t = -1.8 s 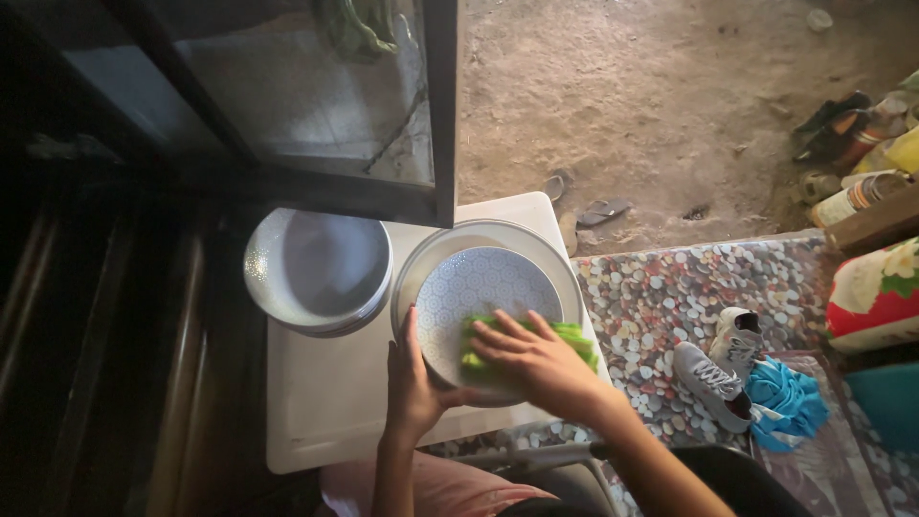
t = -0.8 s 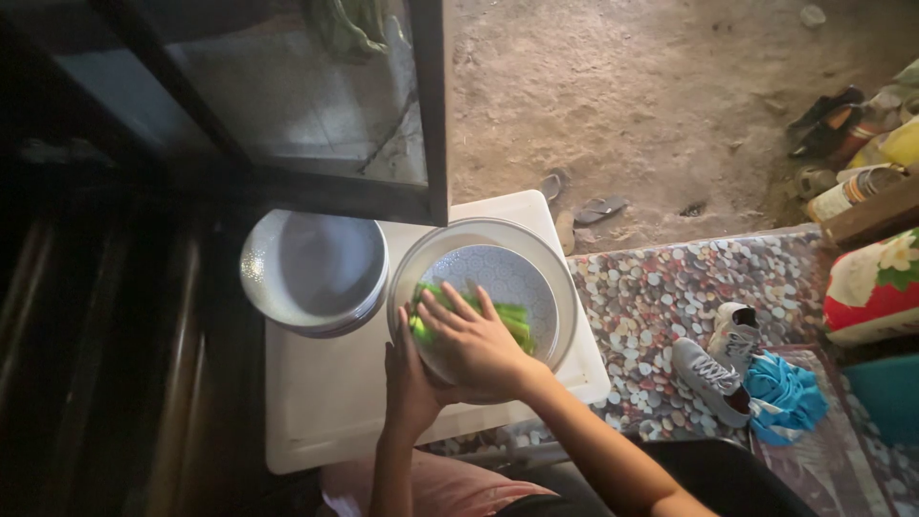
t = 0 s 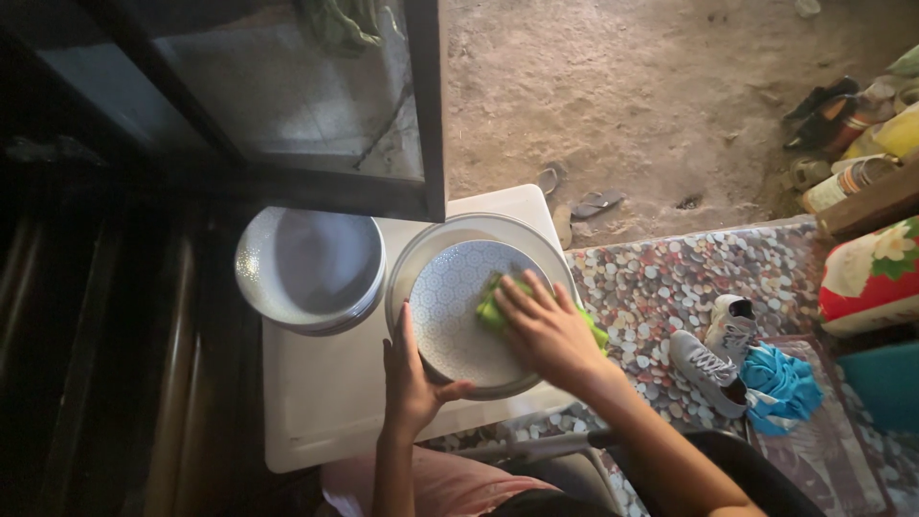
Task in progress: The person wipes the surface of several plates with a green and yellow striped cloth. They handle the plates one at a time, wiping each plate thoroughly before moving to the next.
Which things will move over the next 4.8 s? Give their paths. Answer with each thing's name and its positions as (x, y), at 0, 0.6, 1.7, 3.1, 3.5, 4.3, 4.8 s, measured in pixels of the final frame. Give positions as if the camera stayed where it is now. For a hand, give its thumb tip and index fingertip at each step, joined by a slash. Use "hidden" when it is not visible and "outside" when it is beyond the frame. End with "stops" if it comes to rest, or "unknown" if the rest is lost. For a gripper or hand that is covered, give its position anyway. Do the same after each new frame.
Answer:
green and yellow striped cloth: (537, 313) (493, 280) (527, 303) (527, 329) (523, 284) (479, 337) (528, 330)
right hand: (509, 338)/(493, 295) (459, 299)/(452, 254) (508, 321)/(486, 284) (505, 354)/(475, 318) (497, 303)/(482, 265) (437, 393)/(418, 324) (514, 357)/(475, 322)

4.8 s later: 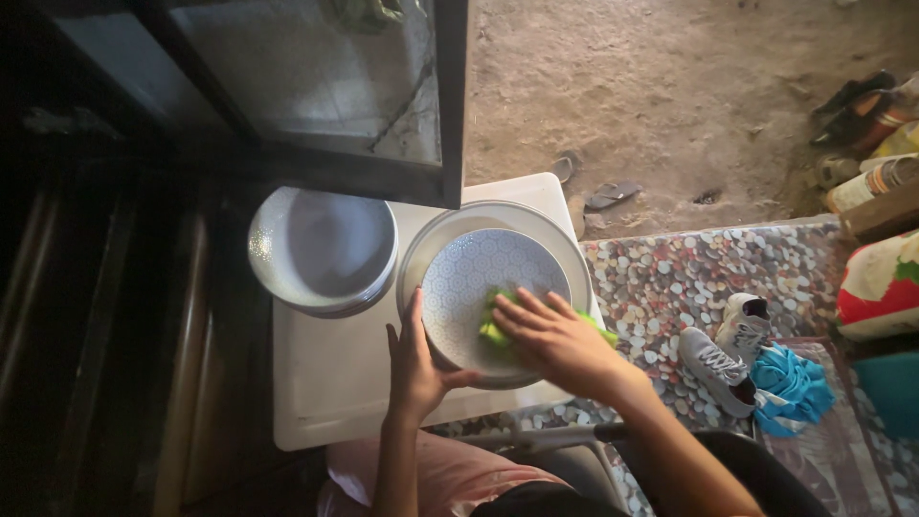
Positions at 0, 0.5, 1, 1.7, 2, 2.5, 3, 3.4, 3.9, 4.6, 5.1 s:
green and yellow striped cloth: (543, 325) (537, 267) (486, 304) (543, 305) (542, 273) (500, 287) (505, 328) (541, 306) (528, 269) (497, 329) (542, 323)
right hand: (526, 351)/(489, 314) (509, 284)/(497, 243) (466, 365)/(433, 288) (525, 333)/(494, 295) (513, 293)/(498, 252) (462, 304)/(450, 260) (461, 378)/(449, 320) (516, 332)/(493, 293) (497, 284)/(485, 243) (464, 380)/(437, 323) (547, 351)/(489, 318)

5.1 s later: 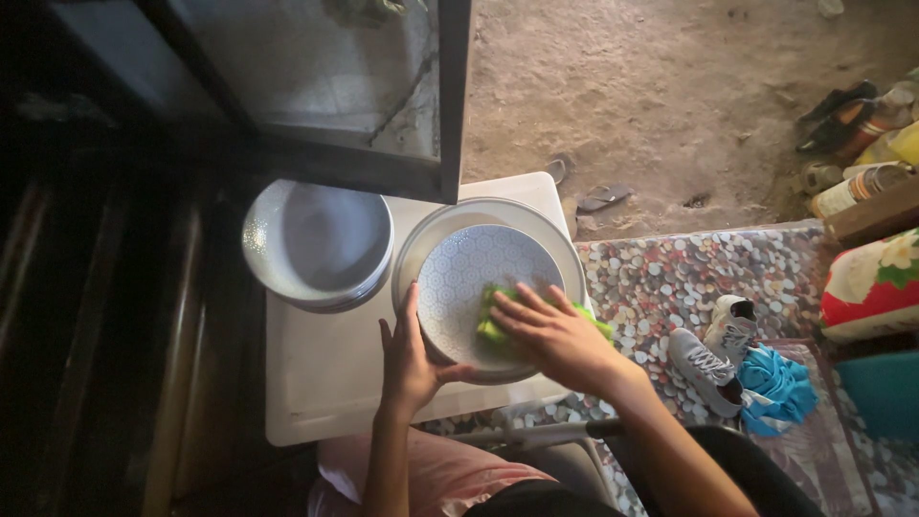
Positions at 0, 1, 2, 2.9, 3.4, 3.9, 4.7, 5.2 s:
green and yellow striped cloth: (538, 319) (486, 285) (541, 282) (476, 298) (515, 329) (533, 278) (486, 326) (544, 302)
right hand: (544, 347)/(486, 314) (460, 308)/(432, 262) (511, 301)/(498, 259) (439, 335)/(417, 283) (504, 362)/(454, 327) (506, 299)/(489, 263) (459, 377)/(429, 319) (517, 326)/(500, 288)

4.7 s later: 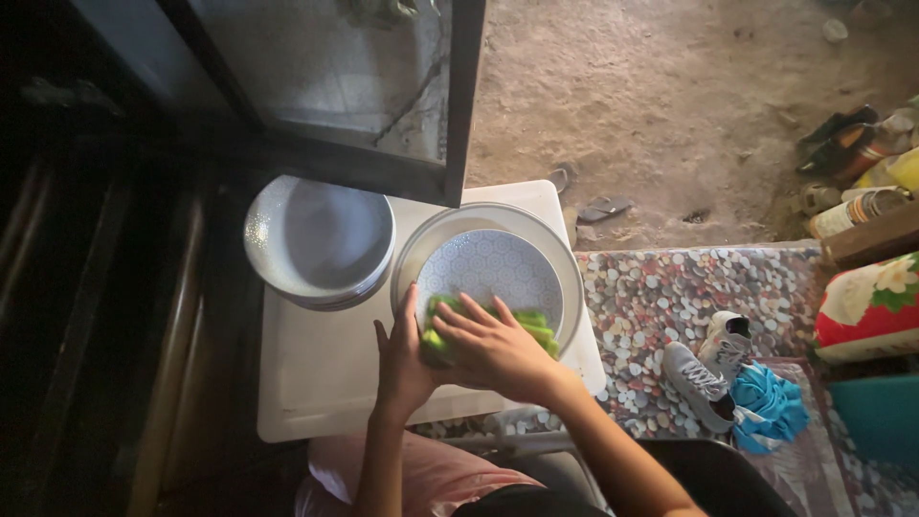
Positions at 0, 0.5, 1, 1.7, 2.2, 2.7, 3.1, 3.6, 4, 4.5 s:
green and yellow striped cloth: (488, 329) (547, 307) (531, 260) (480, 311) (520, 334) (534, 276) (489, 277) (505, 331) (537, 319) (525, 269)
right hand: (460, 378)/(432, 319) (519, 330)/(504, 292) (505, 275)/(497, 233) (447, 354)/(423, 302) (504, 358)/(466, 324) (508, 294)/(495, 254) (455, 297)/(444, 253) (473, 379)/(449, 324) (539, 351)/(491, 305) (494, 285)/(484, 245)

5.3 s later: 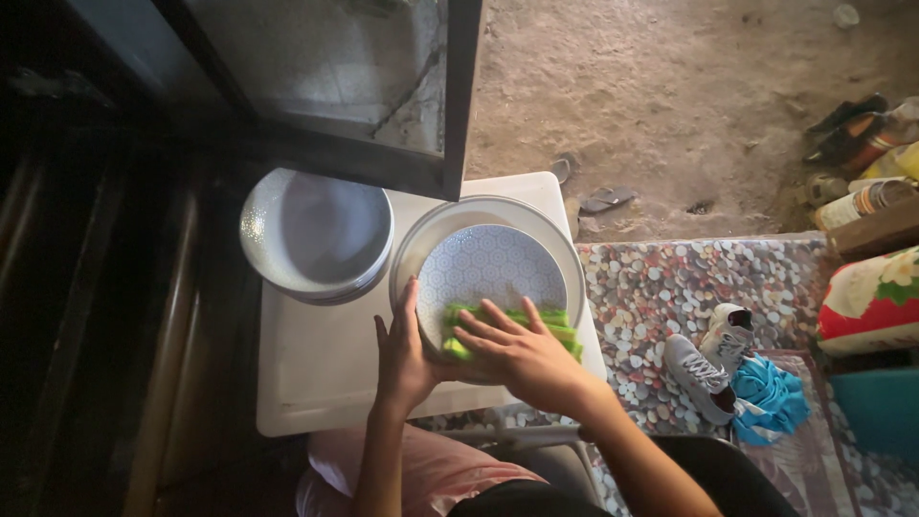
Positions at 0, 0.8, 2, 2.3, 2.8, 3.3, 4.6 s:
green and yellow striped cloth: (510, 332) (545, 269) (519, 330) (545, 304) (518, 261) (480, 308) (496, 272)
right hand: (497, 369)/(456, 329) (514, 282)/(508, 241) (507, 363)/(465, 328) (524, 332)/(497, 291) (483, 277)/(477, 234) (446, 371)/(423, 298) (465, 292)/(453, 246)

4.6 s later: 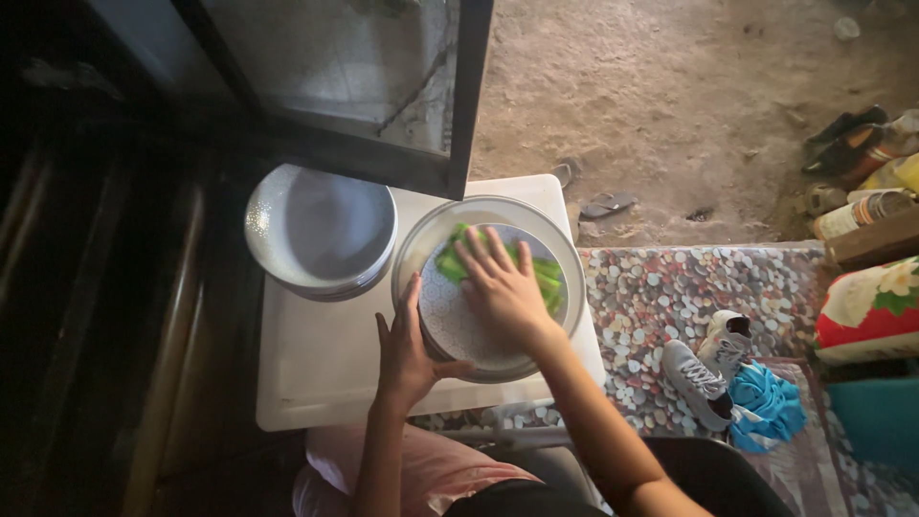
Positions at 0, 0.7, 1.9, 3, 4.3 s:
green and yellow striped cloth: (498, 270) (513, 327) (481, 287) (547, 289) (530, 328)
right hand: (467, 289)/(456, 244) (494, 360)/(459, 321) (450, 313)/(434, 268) (522, 312)/(506, 267) (527, 357)/(477, 320)

